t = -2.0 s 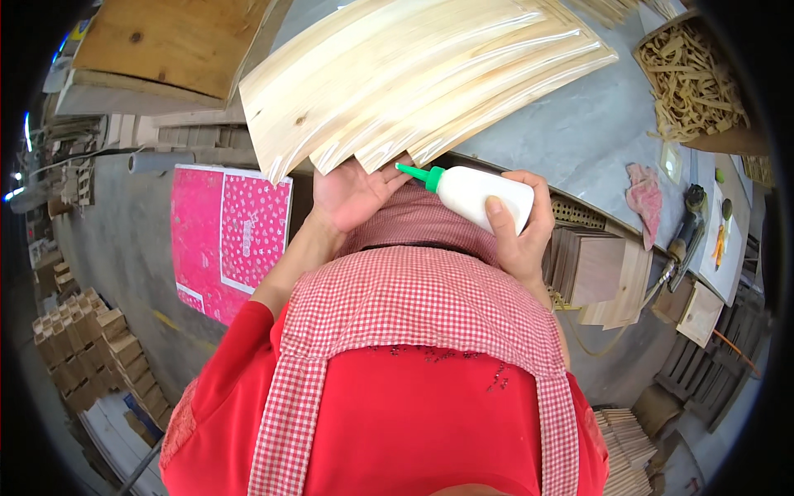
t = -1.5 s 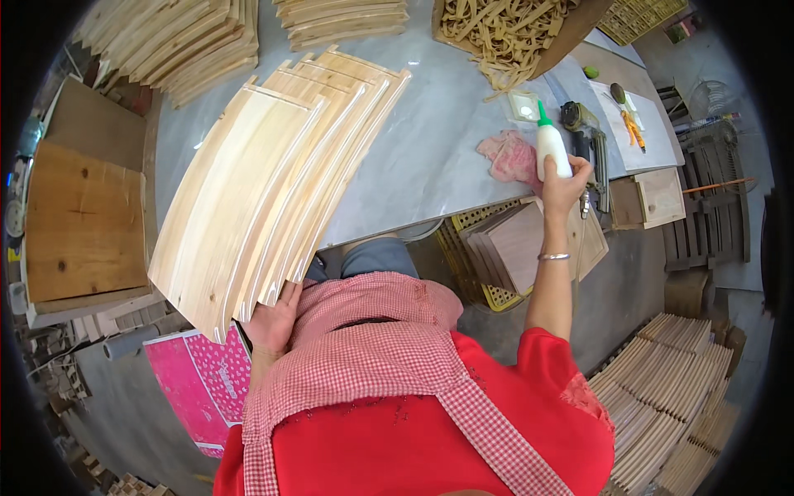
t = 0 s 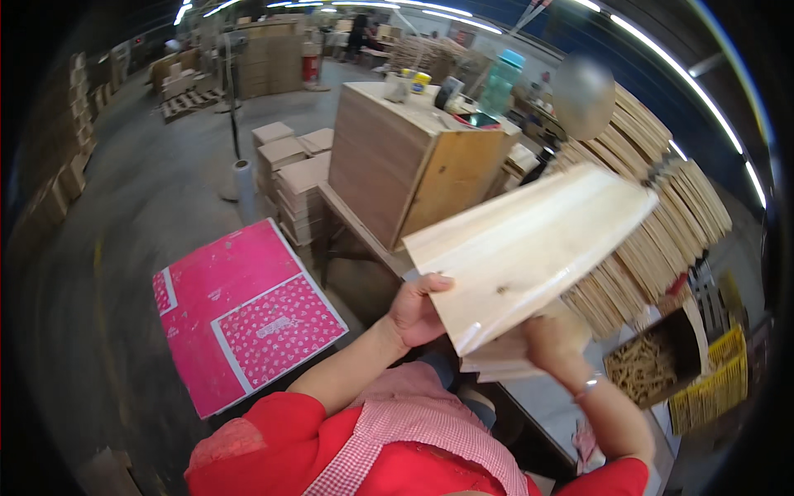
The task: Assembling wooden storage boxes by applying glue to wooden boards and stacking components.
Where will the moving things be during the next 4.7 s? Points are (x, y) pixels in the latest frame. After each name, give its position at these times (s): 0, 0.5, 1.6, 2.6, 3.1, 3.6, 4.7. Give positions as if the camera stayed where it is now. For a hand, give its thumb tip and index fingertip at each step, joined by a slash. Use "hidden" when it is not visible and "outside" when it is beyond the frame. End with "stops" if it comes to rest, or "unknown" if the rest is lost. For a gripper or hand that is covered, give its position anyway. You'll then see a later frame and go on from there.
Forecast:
pale tapered wooden board with one knot: (527, 252) (524, 246) (523, 267) (507, 284) (506, 262) (505, 251) (510, 294)
tapered wooden board with glued edges: (552, 330) (754, 339) (707, 192) hidden hidden hidden hidden
tapered wooden board with twin knots: (502, 365) (502, 365) (548, 337) (543, 356) (522, 329) (502, 303) (501, 286)
left hand: (446, 280)/(476, 267) (432, 293)/(453, 271) (467, 298)/(479, 290) (446, 300)/(460, 295) (435, 286)/(454, 280) (430, 289)/(444, 274) (476, 343)/(471, 322)

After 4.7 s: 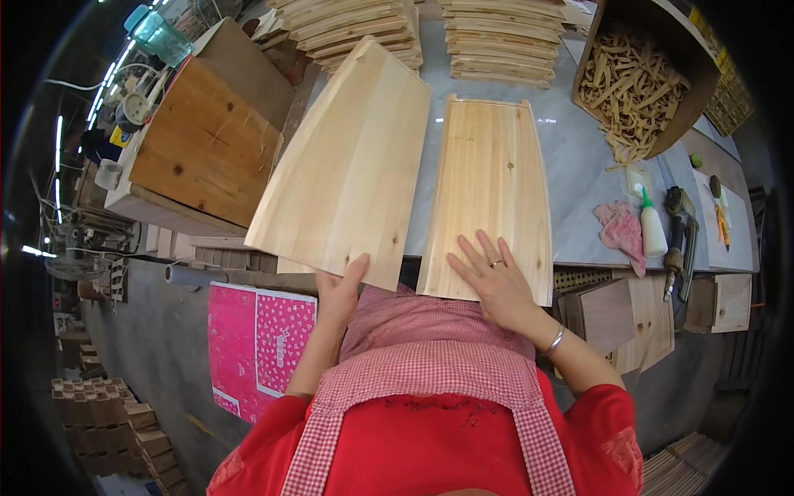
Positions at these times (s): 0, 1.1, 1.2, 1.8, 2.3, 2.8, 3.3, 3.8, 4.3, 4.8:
pale tapered wooden board with one knot: (350, 167) (409, 151) (404, 154) (423, 178) (423, 182) (417, 152) (396, 155) (394, 155) (389, 148) (409, 152)
small thin plywood square: (608, 315) (608, 315) (608, 315) (608, 315) (605, 312) (618, 315) (634, 290) (505, 74) (479, 72) (478, 70)
left hand: (361, 256)/(343, 235) (432, 265)/(424, 242) (430, 267)/(422, 258) (395, 263)/(388, 252) (399, 262)/(386, 242) (408, 267)/(396, 244) (413, 273)/(409, 258) (412, 275)/(407, 265) (412, 276)/(406, 263) (423, 289)/(415, 271)
right hand: (485, 286)/(455, 255) (610, 218)/(613, 207) (615, 217)/(615, 205) (643, 304)/(661, 298) (599, 322)/(626, 312) (601, 338)/(606, 330) (662, 303)/(665, 309) (543, 75)/(547, 74) (503, 63)/(504, 57) (488, 65)/(493, 51)

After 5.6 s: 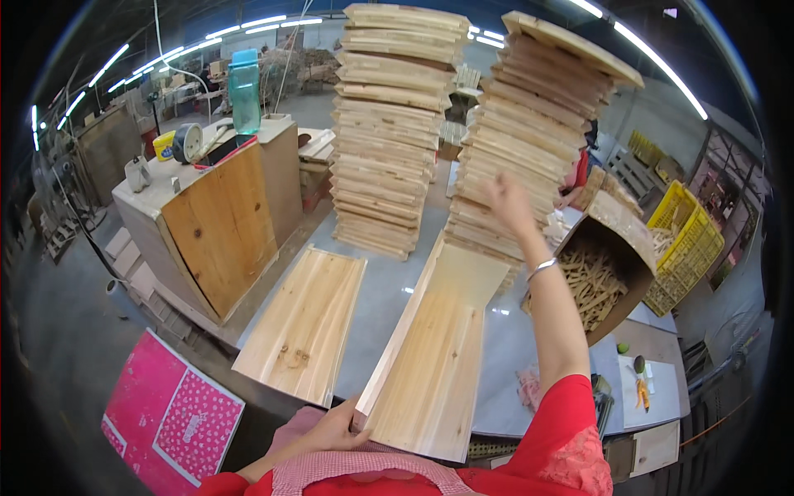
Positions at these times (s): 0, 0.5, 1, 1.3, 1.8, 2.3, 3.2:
pale tapered wooden board with one knot: (403, 329) (397, 343) stops
tapered wooden board with glued edges: (573, 47) (579, 52) (642, 289) (549, 384) (529, 379) (512, 372) (512, 371)
left hand: (365, 429)/(365, 393) (312, 416)/(301, 373) (390, 276)/(389, 249) (451, 242)/(444, 225) (466, 236)/(463, 233) (435, 236)/(433, 233) (348, 255)/(348, 243)
right hand: (484, 184)/(495, 180) (576, 29)/(571, 52) (577, 398)/(589, 386) (514, 462)/(541, 453) (505, 445)/(522, 436) (491, 441)/(504, 427) (512, 465)/(511, 456)

